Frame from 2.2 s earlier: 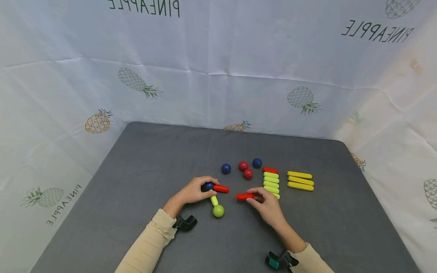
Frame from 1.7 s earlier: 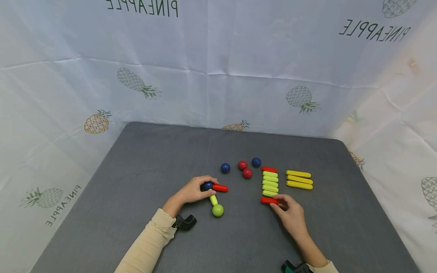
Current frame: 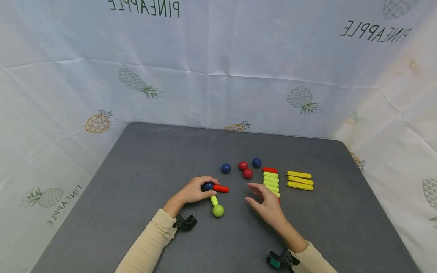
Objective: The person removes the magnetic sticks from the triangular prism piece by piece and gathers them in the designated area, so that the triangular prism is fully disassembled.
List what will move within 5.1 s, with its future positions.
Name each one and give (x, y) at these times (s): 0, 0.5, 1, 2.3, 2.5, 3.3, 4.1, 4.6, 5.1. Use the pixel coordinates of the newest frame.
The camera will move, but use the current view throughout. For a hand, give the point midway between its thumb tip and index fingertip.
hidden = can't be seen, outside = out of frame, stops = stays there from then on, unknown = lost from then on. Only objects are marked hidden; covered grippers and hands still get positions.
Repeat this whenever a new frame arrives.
short red magnetic stick: (221, 188) (221, 188) (221, 188) (260, 194) (270, 201) (272, 205) stops
lime green ball: (218, 211) (218, 211) (218, 211) (218, 211) (218, 211) (219, 210) (227, 201) (229, 200) (230, 198)
right hand: (247, 194) (223, 188) (221, 191) (263, 197) (273, 204) (278, 209) (249, 198) (226, 202) (228, 201)

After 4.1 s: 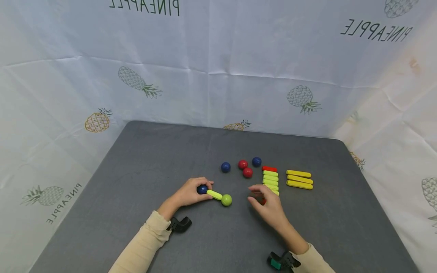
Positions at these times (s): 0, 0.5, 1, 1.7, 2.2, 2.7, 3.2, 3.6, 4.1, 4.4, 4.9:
lime green ball: (227, 200) (229, 199) (230, 197) (233, 178) stops
right hand: (249, 197) (225, 201) (227, 200) (231, 179) (231, 176) (232, 178) (219, 195) (218, 197) (221, 196) stops

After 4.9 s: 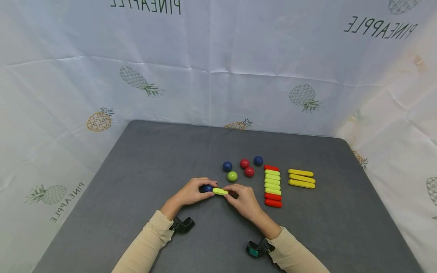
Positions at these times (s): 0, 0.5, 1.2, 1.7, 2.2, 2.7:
short lime green magnetic stick: (221, 192) (237, 191) (270, 211) (273, 209) stops
right hand: (223, 195) (240, 195) (275, 216) (280, 214) (280, 211) (247, 218)

